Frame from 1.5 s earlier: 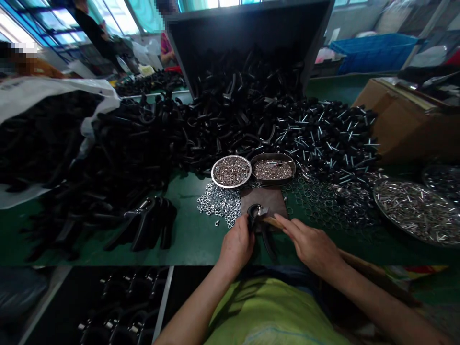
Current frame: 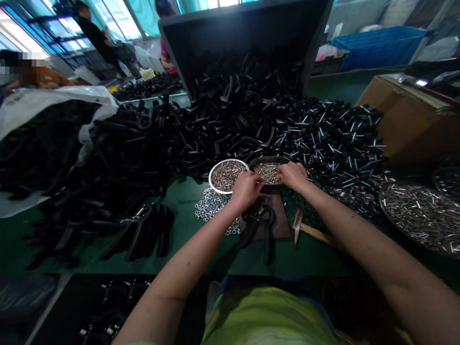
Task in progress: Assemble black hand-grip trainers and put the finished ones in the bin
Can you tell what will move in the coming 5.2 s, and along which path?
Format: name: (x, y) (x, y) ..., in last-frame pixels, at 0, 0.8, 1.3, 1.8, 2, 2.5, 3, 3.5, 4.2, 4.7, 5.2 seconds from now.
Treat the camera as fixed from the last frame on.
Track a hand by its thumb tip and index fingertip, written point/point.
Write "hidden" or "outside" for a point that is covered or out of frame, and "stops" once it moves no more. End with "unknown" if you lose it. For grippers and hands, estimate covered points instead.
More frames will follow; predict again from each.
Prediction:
wooden-handled hammer: (318, 234) (318, 234) (318, 234) (318, 234) (318, 234) (318, 234) (318, 234) (318, 234) (318, 234) (325, 221) (300, 210)
left hand: (263, 184)/(264, 184) (271, 172)/(266, 174) (243, 220)/(240, 221) (250, 223)/(247, 224) (258, 223)/(256, 222) (264, 224)/(261, 221) (264, 224)/(262, 220) (258, 230)/(261, 221) (253, 234)/(261, 220) stops
right hand: (277, 176)/(279, 177) (276, 180)/(277, 180) (267, 206)/(266, 205) (263, 206)/(263, 207) (262, 207)/(263, 207) (261, 207)/(263, 206) (260, 208)/(263, 206) (261, 208)/(263, 206) (285, 218)/(284, 213) (332, 233)/(323, 218) (302, 221)/(292, 204)

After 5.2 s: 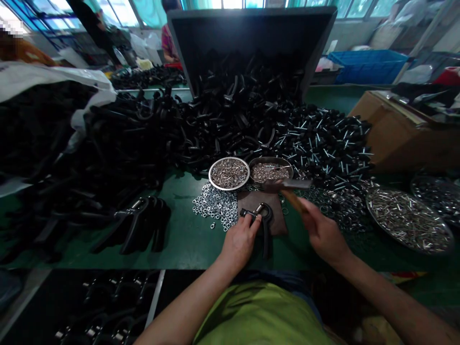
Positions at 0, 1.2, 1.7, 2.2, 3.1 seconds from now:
wooden-handled hammer: (299, 207) (310, 241) (330, 247) (334, 245) (319, 242)
black hand-grip trainer: (262, 219) (258, 221) (234, 221) (233, 222) (237, 234)
left hand: (251, 230)/(261, 217) (251, 226)/(248, 226) (241, 227)/(240, 232) (239, 229)/(237, 225) (227, 246)/(228, 226)
right hand: (300, 217)/(290, 202) (314, 248)/(302, 231) (330, 255)/(320, 249) (333, 255)/(324, 239) (246, 212)/(244, 218)

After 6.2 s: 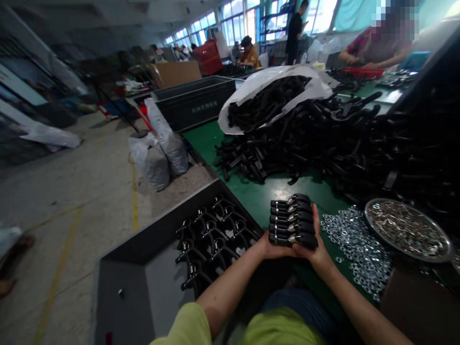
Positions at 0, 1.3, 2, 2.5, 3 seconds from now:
stack of black hand-grip trainers: (292, 219) (160, 253) (162, 252) hidden hidden
right hand: (290, 242)/(314, 206) (261, 248)/(263, 222) stops

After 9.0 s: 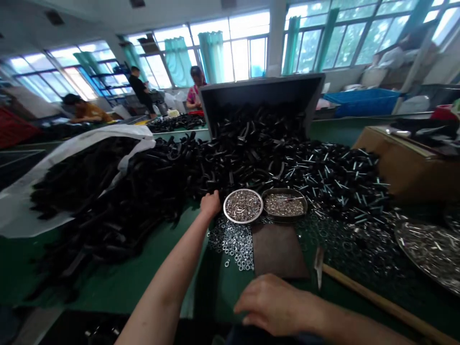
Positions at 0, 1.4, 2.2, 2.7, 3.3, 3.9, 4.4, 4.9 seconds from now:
black plastic grip handle: (213, 191) (204, 251) (229, 291) (251, 301) (266, 312) (262, 304) (273, 310) (264, 299)
small steel coil spring: hidden (277, 271) (250, 292) (263, 278) (271, 284) (270, 269) stops
left hand: (219, 200)/(219, 195) (214, 251)/(210, 247) (253, 299)/(249, 288) (265, 296)/(264, 288) (291, 327)/(277, 320) (257, 272)/(276, 287) (273, 280)/(279, 297) (264, 271)/(277, 288)
right hand: (244, 328)/(234, 318) (278, 265)/(277, 265) (252, 294)/(252, 286) (264, 277)/(261, 269) (272, 277)/(267, 273) (288, 264)/(287, 267) (273, 281)/(268, 285) (315, 201)/(316, 195)

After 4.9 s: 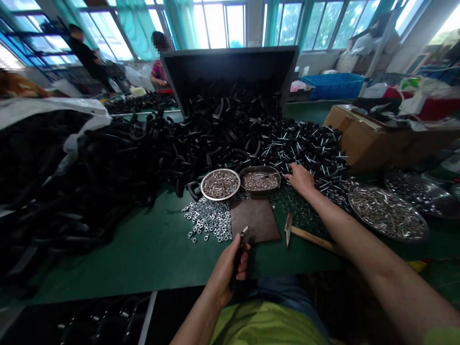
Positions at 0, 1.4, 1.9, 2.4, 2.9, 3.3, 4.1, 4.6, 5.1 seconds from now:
black plastic grip handle: (238, 257) (223, 250) (220, 239) (235, 238) (243, 237) (242, 237) (244, 236) (245, 235) (232, 252)
small steel coil spring: (245, 231) (217, 227) (223, 224) (241, 224) (249, 223) (249, 223) (251, 222) (251, 221) hidden
black grip handle with adjusting screw: (291, 170) (233, 239) (235, 237) (240, 236) (246, 236) (245, 235) (247, 236) (248, 235) (234, 229)
left hand: (237, 234)/(250, 247) (223, 232)/(227, 240) (227, 232)/(223, 230) (246, 244)/(233, 229) (249, 248)/(242, 229) (250, 248)/(243, 229) (251, 248)/(246, 225) (253, 246)/(248, 226) (224, 222)/(237, 230)
right hand: (287, 174)/(288, 169) (237, 234)/(231, 229) (238, 229)/(233, 231) (227, 192)/(227, 193) (223, 182)/(221, 182) (245, 220)/(243, 222) (259, 184)/(260, 185) (264, 176)/(262, 177) (247, 228)/(246, 228)

